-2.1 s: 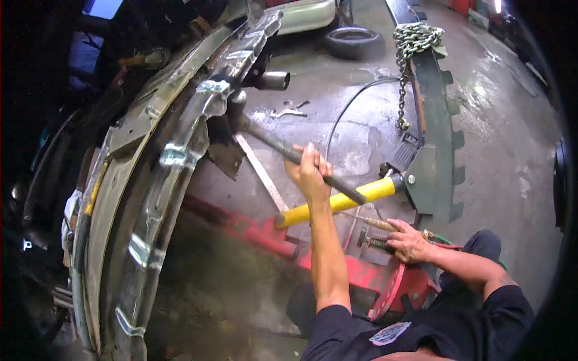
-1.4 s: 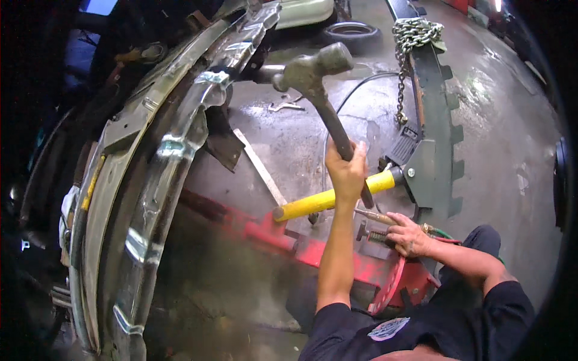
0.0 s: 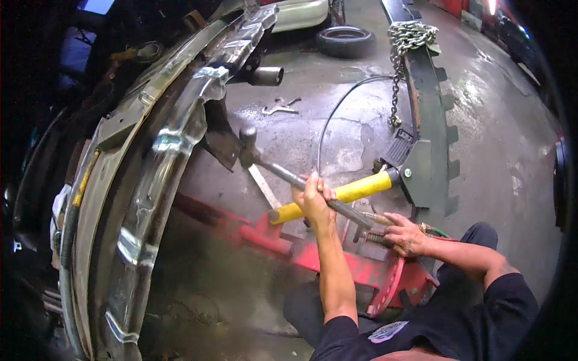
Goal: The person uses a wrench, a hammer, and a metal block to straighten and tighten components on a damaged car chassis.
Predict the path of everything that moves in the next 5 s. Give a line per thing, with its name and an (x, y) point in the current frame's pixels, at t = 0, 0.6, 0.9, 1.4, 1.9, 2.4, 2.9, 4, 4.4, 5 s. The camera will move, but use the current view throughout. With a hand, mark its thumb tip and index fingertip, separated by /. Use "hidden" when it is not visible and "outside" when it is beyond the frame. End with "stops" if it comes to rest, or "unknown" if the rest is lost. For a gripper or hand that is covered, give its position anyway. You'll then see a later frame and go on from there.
large ball-peen hammer: (294, 180) (296, 191) (300, 195) (306, 200) (302, 175) (289, 152) (300, 147) (314, 213) (273, 227) (274, 217)
left hand: (313, 173)/(308, 180) (315, 185)/(312, 189) (321, 176)/(317, 184) (323, 188)/(324, 196) (332, 172)/(323, 173) (325, 143)/(318, 150) (319, 150)/(319, 165) (341, 206)/(335, 208) (303, 216)/(296, 220) (306, 214)/(305, 219)
right hand: (395, 246)/(388, 240) (346, 226)/(336, 211) (348, 207)/(343, 198) (349, 217)/(351, 205) (346, 212)/(347, 200) (341, 189)/(342, 174) (345, 189)/(347, 173) (366, 239)/(363, 223) (335, 247)/(328, 225) (336, 251)/(333, 229)

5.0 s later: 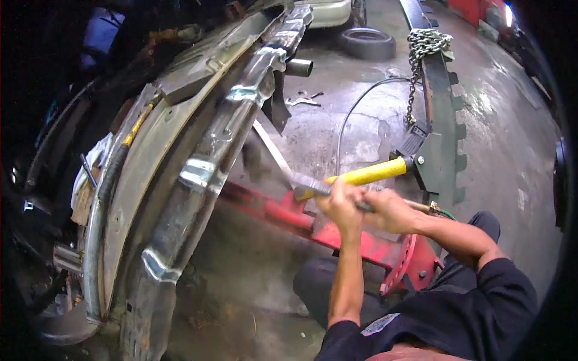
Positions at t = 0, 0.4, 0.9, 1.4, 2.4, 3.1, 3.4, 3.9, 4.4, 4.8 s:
large ball-peen hammer: (309, 183) (305, 210) (323, 193) (374, 174) (546, 226) hidden (538, 103) hidden hidden (498, 22)
long flat steel pry bar: (96, 217) (96, 217) (96, 217) (96, 217) (128, 156) (325, 106) (397, 114) (418, 114) (412, 104) (416, 101)
left hand: (338, 182)/(337, 186) (333, 200)/(332, 206) (356, 195)/(346, 193) (393, 198)/(386, 189) (135, 231)/(120, 219) (403, 237)/(408, 253) (448, 167)/(458, 180) (440, 144)/(458, 150) (434, 135)/(455, 143) (448, 128)/(463, 135)
right hand: (362, 218)/(360, 199) (358, 233)/(357, 216) (374, 234)/(367, 217) (393, 217)/(390, 200) unknown

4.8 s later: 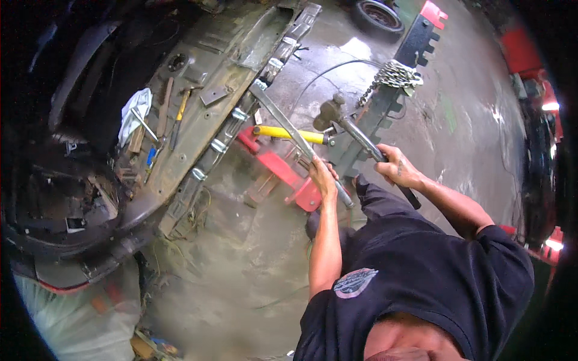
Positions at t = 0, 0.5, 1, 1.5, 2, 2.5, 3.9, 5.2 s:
large ball-peen hammer: (366, 143) (370, 114) (304, 86) (296, 37) (298, 63) (328, 62) (317, 23) (345, 5)
long flat steel pry bar: (302, 144) (306, 140) (308, 132) (308, 127) (311, 126) (311, 132) (314, 133) (304, 136)
left hand: (312, 157)/(322, 161) (318, 152)/(328, 154) (323, 143)/(333, 146) (325, 138)/(336, 140) (327, 136)/(338, 140) (330, 147)/(341, 148) (333, 146)/(344, 148) (322, 150)/(333, 152)
right hand: (380, 168)/(374, 160) (389, 129)/(377, 123) (326, 99)/(321, 91) (325, 59)/(316, 46) (315, 81)/(313, 72) (348, 79)/(340, 75) (332, 49)/(327, 44) (345, 29)/(337, 22)

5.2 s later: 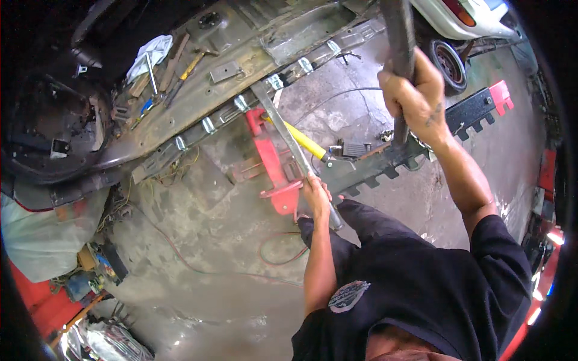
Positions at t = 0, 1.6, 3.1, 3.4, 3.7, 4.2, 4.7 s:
large ball-peen hammer: (401, 43) (383, 181) (383, 187) (369, 196) (320, 224) (278, 228) (283, 241)
long flat steel pry bar: (297, 152) (295, 154) (253, 173) (183, 132) (164, 109) (162, 86) (164, 83)
left hand: (307, 174)/(319, 180) (309, 187)/(318, 195) (270, 202)/(276, 213) (191, 162)/(194, 176) (167, 135)/(161, 137) (162, 108)/(155, 108) (153, 108)/(147, 103)
right hand: (383, 76)/(379, 59) (392, 199)/(394, 198) (392, 208)/(395, 205) (370, 219)/(373, 217) (316, 247)/(320, 244) (270, 259)/(279, 251) (275, 273)/(284, 264)

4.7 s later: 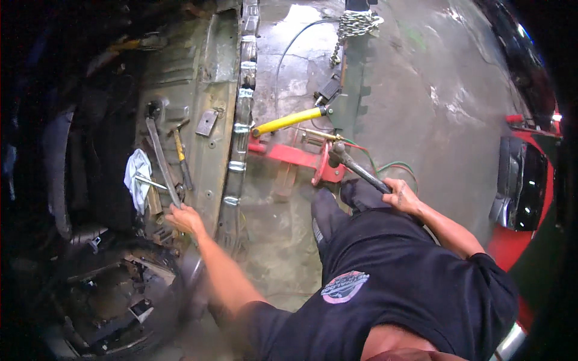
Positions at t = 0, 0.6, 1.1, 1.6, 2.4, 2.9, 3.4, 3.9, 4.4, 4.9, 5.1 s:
large ball-peen hammer: (366, 176) (359, 172) (256, 182) (172, 161) (169, 152) (168, 161) stops
left hand: (181, 205)/(172, 207) (344, 189)/(344, 185) (228, 169)/(227, 167) (177, 158)/(169, 156) (174, 156)/(166, 149) (308, 228)/(306, 223) (260, 250)/(265, 244) (224, 239)/(231, 223) (224, 239)/(229, 225) (232, 205)/(236, 206) (194, 182)/(187, 178)
right hand: (386, 199)/(383, 189) (384, 189)/(374, 176) (328, 209)/(314, 191) (375, 195)/(373, 181) (387, 197)/(384, 189) (399, 181)/(395, 175) (408, 157)/(401, 152) (399, 193)/(394, 186) (407, 205)/(402, 199) (387, 200)/(382, 193) (372, 204)/(367, 196)

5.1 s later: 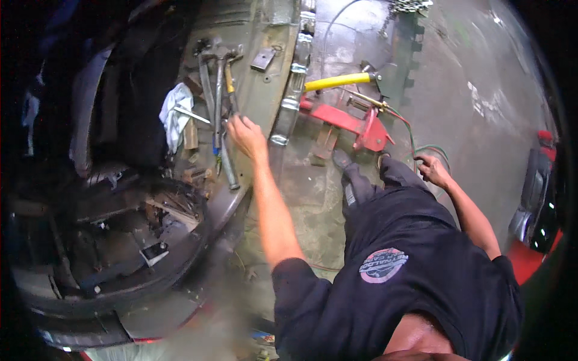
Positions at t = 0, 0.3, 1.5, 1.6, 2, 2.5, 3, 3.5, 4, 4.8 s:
small yellow-handled body hammer: (230, 87) (230, 87) (315, 157) (291, 160) (270, 163) (266, 162) (270, 152) (250, 159) (266, 160) (312, 169)
left hand: (244, 116)/(236, 113) (220, 95)/(214, 89) (255, 140)/(244, 131) (250, 132)/(240, 122) (245, 133)/(238, 123) unknown
right hand: (421, 167)/(415, 160) (415, 166)/(408, 156) (335, 150)/(326, 154) (318, 149)/(308, 151) (300, 151)/(290, 147) (298, 149)/(287, 144) (304, 140)/(291, 136) (298, 143)/(284, 140) (304, 143)/(294, 139) (324, 161)/(320, 165)

